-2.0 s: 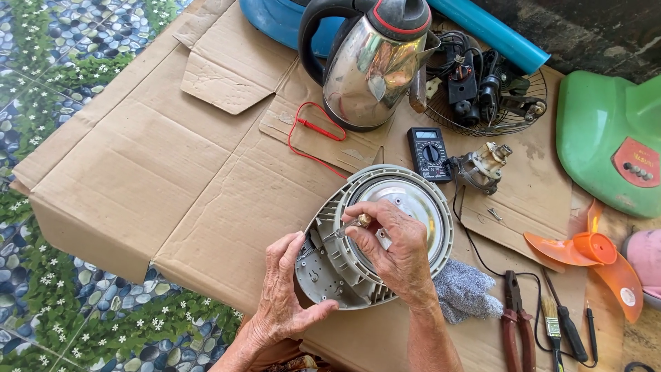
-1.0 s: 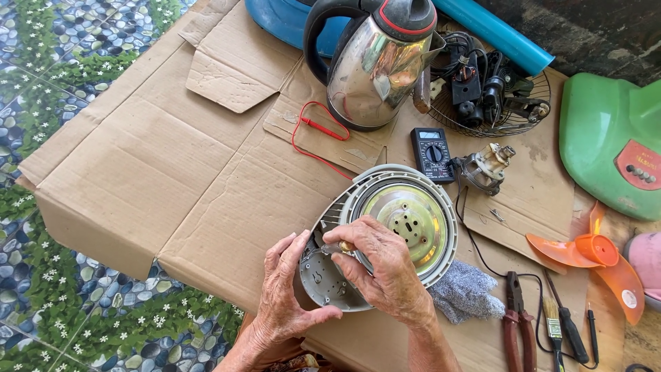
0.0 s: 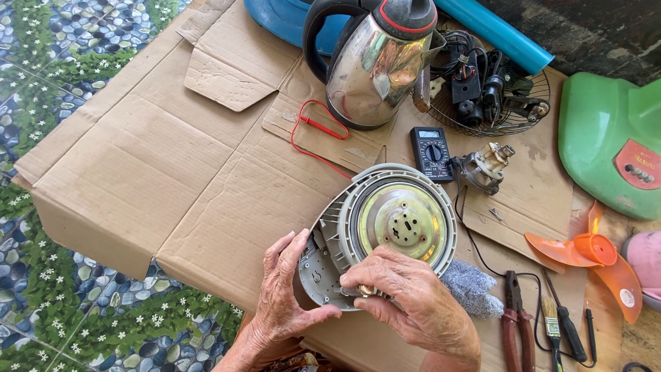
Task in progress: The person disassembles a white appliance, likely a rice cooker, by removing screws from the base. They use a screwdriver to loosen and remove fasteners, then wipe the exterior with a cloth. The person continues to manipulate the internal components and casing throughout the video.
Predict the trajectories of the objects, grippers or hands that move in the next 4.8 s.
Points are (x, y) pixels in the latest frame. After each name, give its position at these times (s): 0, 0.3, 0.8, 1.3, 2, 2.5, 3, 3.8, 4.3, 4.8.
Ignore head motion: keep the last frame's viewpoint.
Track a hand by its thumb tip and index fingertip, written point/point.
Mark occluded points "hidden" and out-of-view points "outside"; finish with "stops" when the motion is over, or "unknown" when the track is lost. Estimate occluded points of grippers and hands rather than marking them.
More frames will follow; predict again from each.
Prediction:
clear-handled tester screwdriver with brass cap: (357, 290) (356, 295) (368, 292) (414, 289) (457, 271) (424, 266) (435, 275) (342, 256) (364, 248) (348, 249)
left hand: (342, 313)/(307, 236) (343, 313)/(306, 239) (343, 314)/(307, 241) (343, 313)/(309, 243) (328, 306)/(308, 241) (332, 307)/(310, 239) (347, 311)/(310, 237) (344, 317)/(309, 240) stops
right hand: (353, 309)/(347, 285) (350, 313)/(348, 290) (364, 308)/(359, 289) (417, 310)/(414, 281) (464, 283)/(471, 260) (423, 280)/(422, 257) (432, 292)/(433, 266) (337, 268)/(334, 249) (357, 262)/(358, 240) (346, 263)/(338, 242)

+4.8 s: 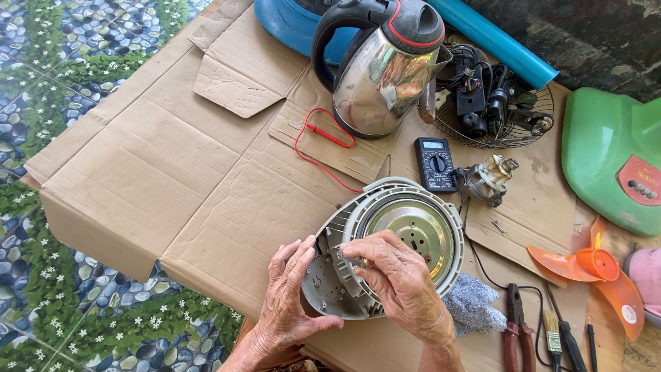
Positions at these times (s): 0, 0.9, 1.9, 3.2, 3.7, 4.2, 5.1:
clear-handled tester screwdriver with brass cap: (355, 259) (351, 259) (349, 254) (327, 238) (318, 240) (307, 250) (299, 246)
left hand: (347, 326)/(317, 251) (349, 326)/(317, 251) (349, 326)/(317, 250) (344, 316)/(312, 243) (335, 286)/(319, 243) (324, 253)/(317, 236) (326, 245)/(315, 244)
right hand: (352, 274)/(345, 253) (347, 273)/(343, 251) (346, 265)/(345, 245) (324, 244)/(325, 234) (317, 243)/(315, 233) (310, 250)/(311, 237) (295, 245)/(301, 240)

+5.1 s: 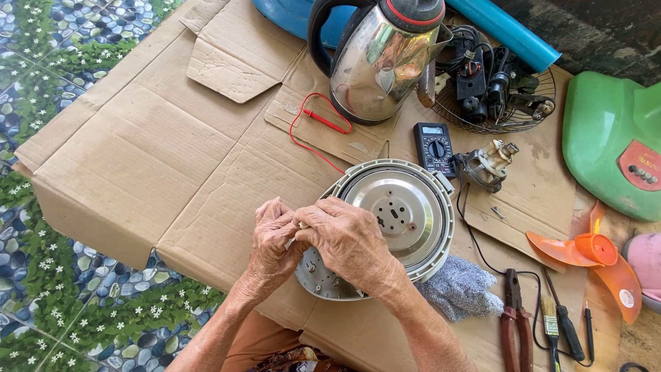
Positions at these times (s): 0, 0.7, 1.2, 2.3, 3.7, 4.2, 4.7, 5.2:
clear-handled tester screwdriver with brass cap: (296, 234) (298, 238) (298, 244) (296, 239) (298, 237) (320, 238) (345, 247) (364, 258)
left hand: (324, 232)/(313, 232) (323, 227)/(311, 229) (327, 237)/(316, 233) (320, 242)/(318, 228) (319, 239)/(314, 231) (306, 218)/(308, 216) (314, 240)/(315, 225) (320, 270)/(319, 250)
right hand: (292, 232)/(298, 227) (296, 230)/(299, 229) (296, 240)/(305, 239) (292, 236)/(293, 228) (295, 235)/(292, 222) (319, 238)/(315, 226) (343, 255)/(338, 238) (357, 269)/(355, 248)

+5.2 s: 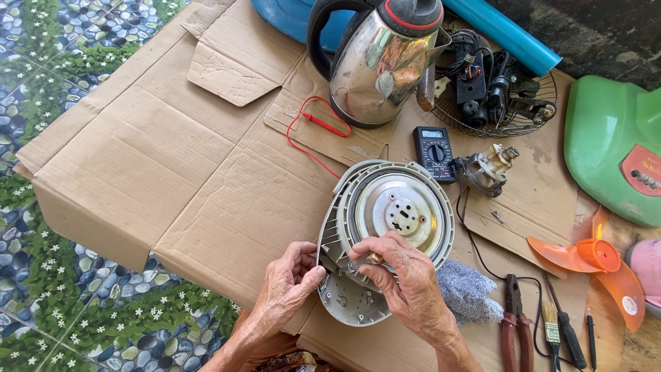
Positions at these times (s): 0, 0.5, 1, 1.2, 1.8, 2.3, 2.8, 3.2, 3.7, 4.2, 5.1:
clear-handled tester screwdriver with brass cap: (364, 261) (370, 263) (372, 262) (372, 260) (360, 258) (361, 271) (351, 273) (346, 277) (324, 275) stops
right hand: (357, 272)/(354, 251) (363, 271)/(363, 254) (363, 271)/(364, 252) (362, 267)/(365, 248) (346, 259)/(359, 246) (343, 279)/(352, 263) (353, 282)/(355, 274) (369, 288)/(361, 270) (354, 283)/(356, 285) (352, 285)/(354, 281) (357, 293)/(354, 288)

